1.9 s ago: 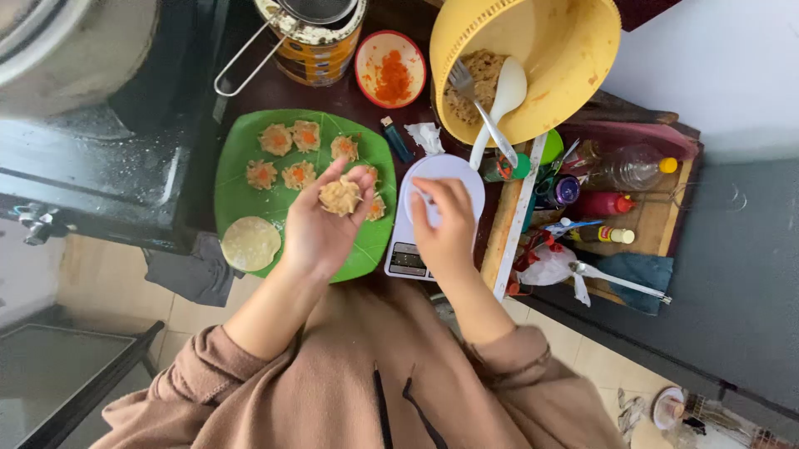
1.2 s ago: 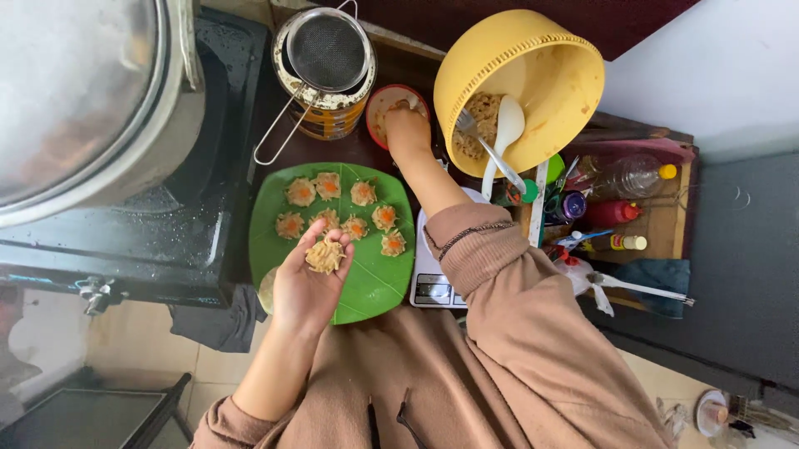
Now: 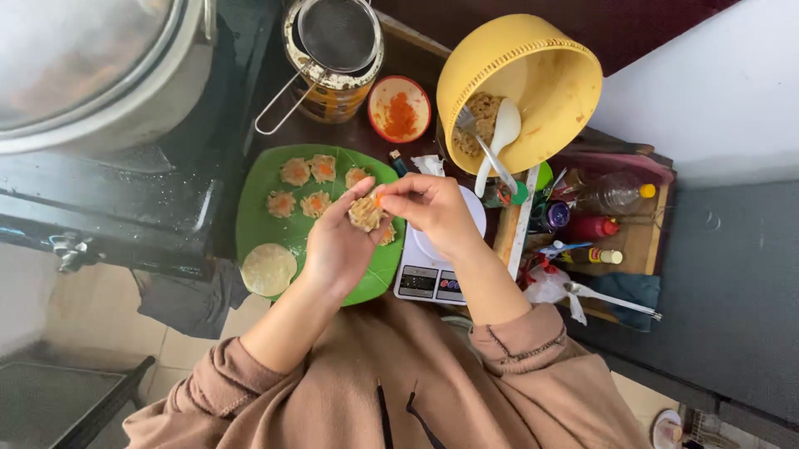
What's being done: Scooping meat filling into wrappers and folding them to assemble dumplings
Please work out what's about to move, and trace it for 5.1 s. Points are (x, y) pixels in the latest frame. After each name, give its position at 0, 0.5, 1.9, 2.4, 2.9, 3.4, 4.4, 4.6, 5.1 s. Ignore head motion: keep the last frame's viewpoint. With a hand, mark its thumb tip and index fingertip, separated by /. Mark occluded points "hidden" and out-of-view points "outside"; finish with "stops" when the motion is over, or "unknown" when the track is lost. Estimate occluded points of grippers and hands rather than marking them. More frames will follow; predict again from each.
open-topped folded dumpling: (365, 213) (383, 227) (380, 244) (352, 282) (266, 239) (260, 236) stops
round dumpling wrapper: (268, 269) (268, 269) (268, 269) (268, 269) (268, 269) (269, 273) (270, 276) (275, 278) (365, 230)
left hand: (350, 197)/(369, 184) (373, 209)/(393, 195) (375, 223)/(392, 207) (308, 269)/(334, 267) (262, 306)/(270, 294) (259, 295)/(264, 292) (268, 280)/(267, 277) (266, 271)/(263, 253) (347, 199)/(377, 195)
right hand: (379, 202)/(380, 191) (399, 225)/(394, 224) (404, 268)/(411, 216) (343, 300)/(339, 271) (272, 258)/(261, 230) (307, 252)/(296, 231) (285, 301)/(278, 262) (299, 264)/(293, 255) (410, 232)/(411, 222)

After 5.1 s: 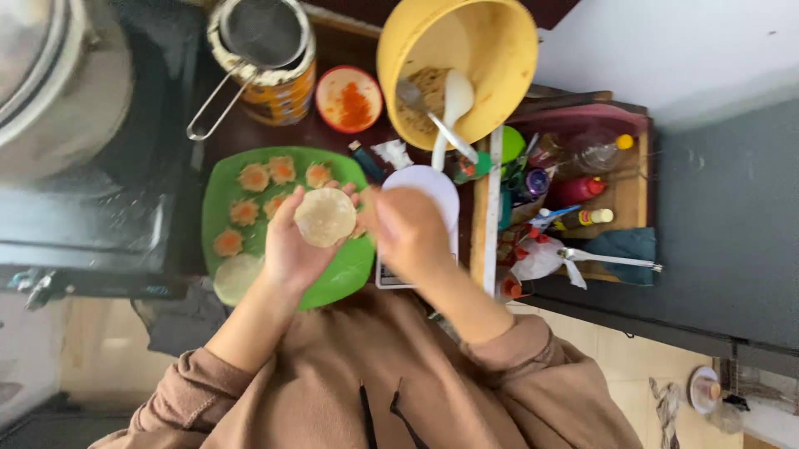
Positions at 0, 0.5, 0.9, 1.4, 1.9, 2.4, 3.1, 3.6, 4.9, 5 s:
round dumpling wrapper: (325, 217) (358, 160) (375, 142) (378, 142) (377, 141) (363, 152) (443, 151) (445, 149) (367, 138) (369, 137)
metal fork: (438, 123) (429, 117) (430, 115) (415, 129) (422, 123) (415, 122) (466, 171) (476, 190) (429, 128) (427, 130)
left hand: (302, 189)/(335, 181) (348, 143)/(362, 130) (363, 119)/(378, 105) (366, 114)/(387, 107) (369, 115)/(387, 108) (352, 133)/(366, 120) (427, 126)/(453, 124) (429, 121)/(456, 122) (342, 118)/(365, 106) (346, 116)/(366, 106)
right hand: (367, 211)/(365, 199) (442, 127)/(438, 116) (434, 147)/(436, 129) (423, 145)/(415, 136) (422, 148)/(423, 135) (427, 139)/(422, 124) (478, 188)/(475, 179) (485, 205)/(487, 194) (444, 152)/(439, 143) (437, 155)/(433, 148)

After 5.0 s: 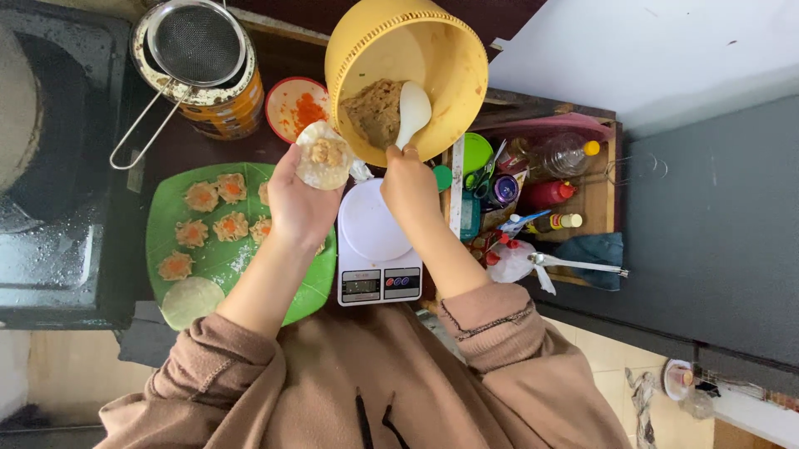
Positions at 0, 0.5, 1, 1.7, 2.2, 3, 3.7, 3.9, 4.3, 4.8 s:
round dumpling wrapper: (322, 156) (322, 157) (322, 162) (389, 180) (384, 182) (359, 228) (377, 245) (380, 225) stops
metal fork: (390, 142) (387, 132) (378, 141) (418, 207) (441, 224) (399, 123) (407, 136) stops
left hand: (294, 137)/(319, 122) (293, 140)/(319, 123) (293, 147)/(319, 131) (361, 156)/(395, 147) (359, 162)/(393, 152) (334, 194)/(374, 190) (358, 222)/(376, 237) (360, 203)/(373, 219) (329, 211)/(342, 217) (252, 243)/(273, 234)
right hand: (398, 171)/(394, 163) (398, 161)/(395, 149) (396, 158)/(390, 148) (427, 221)/(428, 214) (453, 239)/(453, 235) (409, 134)/(407, 127) (394, 239)/(394, 235) (396, 224)/(397, 221) (411, 241)/(414, 228) (422, 273)/(421, 261)

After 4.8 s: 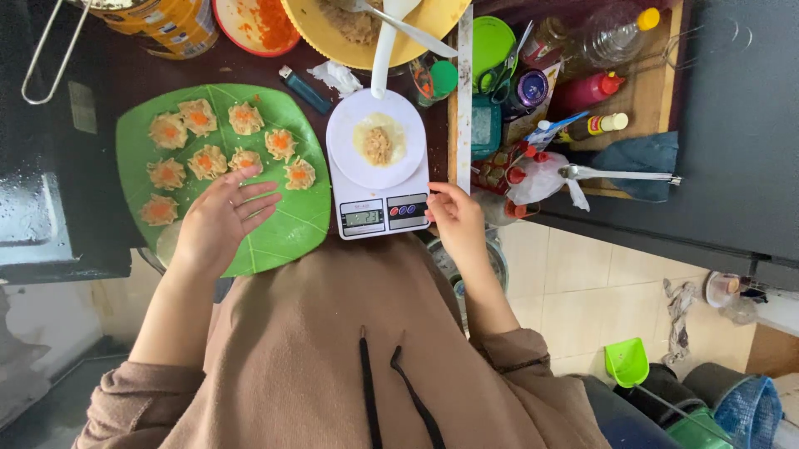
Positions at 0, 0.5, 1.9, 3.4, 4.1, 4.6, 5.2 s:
metal fork: (402, 27) (397, 22) (373, 61) (414, 177) (418, 202) (438, 197) (443, 198)
left hand: (232, 180)/(256, 168) (243, 185)/(261, 175) (267, 54)/(298, 25) (334, 179)/(355, 156) (337, 179)/(355, 156) (328, 177)/(342, 154) (292, 174)/(302, 152)
right hand: (430, 199)/(428, 185) (417, 62)/(411, 38) (382, 71)/(375, 63) (427, 204)/(421, 196) (428, 225)/(426, 215) (448, 224)/(447, 214) (454, 224)/(452, 214)

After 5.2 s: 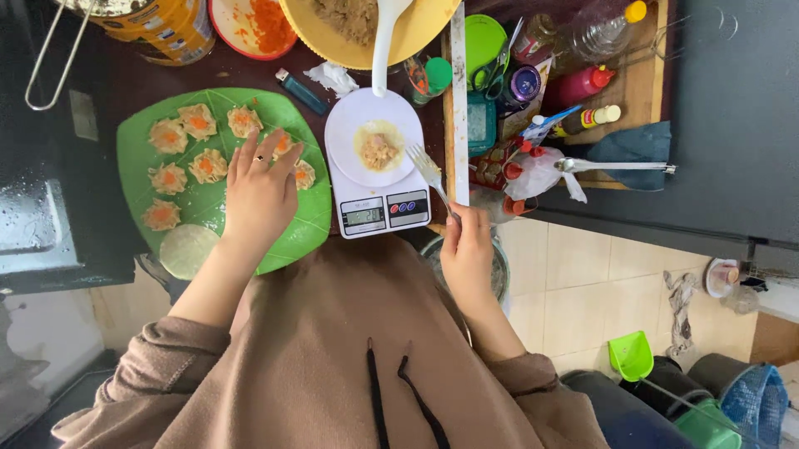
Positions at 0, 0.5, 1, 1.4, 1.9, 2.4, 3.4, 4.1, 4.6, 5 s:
metal fork: (441, 192) (426, 186) (402, 194) (419, 167) (417, 167) (423, 166) (444, 176) (437, 176) (425, 82) (404, 11)
left hand: (290, 173)/(299, 151) (292, 184)/(301, 161) (287, 188)/(296, 164) (290, 183)/(298, 161) (288, 184)/(293, 163) (281, 179)/(288, 159) (286, 170)/(293, 151) (274, 172)/(283, 152) (277, 176)/(285, 154) (269, 185)/(282, 159)
right hand: (453, 217)/(450, 207) (443, 207)/(437, 197) (416, 213)/(411, 205) (451, 197)/(439, 184) (445, 185)/(429, 175) (444, 168)/(434, 164) (467, 184)/(457, 178) (457, 185)/(448, 181) (450, 110)/(441, 91) (436, 69)/(416, 32)

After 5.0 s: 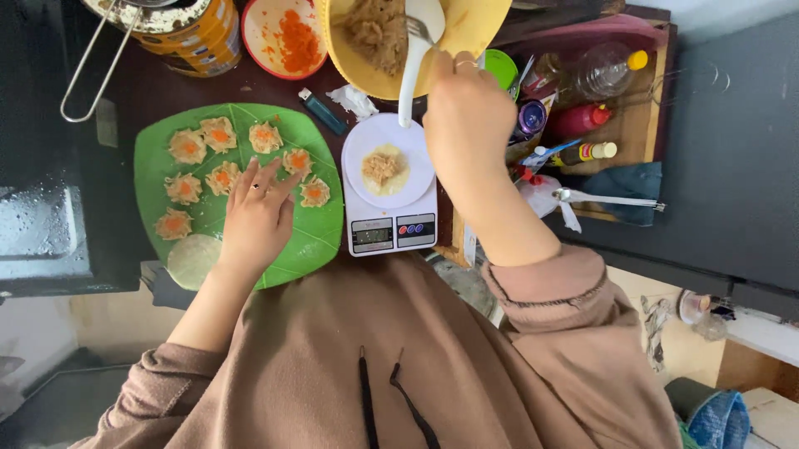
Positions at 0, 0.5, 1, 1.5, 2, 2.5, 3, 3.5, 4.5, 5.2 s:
round dumpling wrapper: (385, 170) (385, 170) (385, 170) (385, 170) (385, 170) (385, 170) (385, 170) (385, 170) (384, 170) (356, 198)
metal fork: (437, 50) (384, 42) (391, 61) (425, 75) (418, 195) (421, 220) (436, 213) (450, 105) (381, 91) (381, 91)
left hand: (285, 199)/(300, 175) (287, 202)/(301, 176) (278, 202)/(288, 178) (285, 203)/(296, 176) (302, 200)/(311, 181) (308, 201)/(318, 183) (303, 200)/(314, 183) (301, 203)/(317, 186) (364, 196)/(371, 188) (328, 190)/(358, 183)
right hand: (461, 105)/(446, 70) (408, 79)/(397, 57) (409, 72)/(393, 61) (448, 107)/(439, 85) (433, 225)/(433, 214) (432, 247)/(432, 238) (446, 243)/(446, 237) (458, 138)/(468, 128) (400, 203)/(405, 202) (352, 224)/(356, 228)

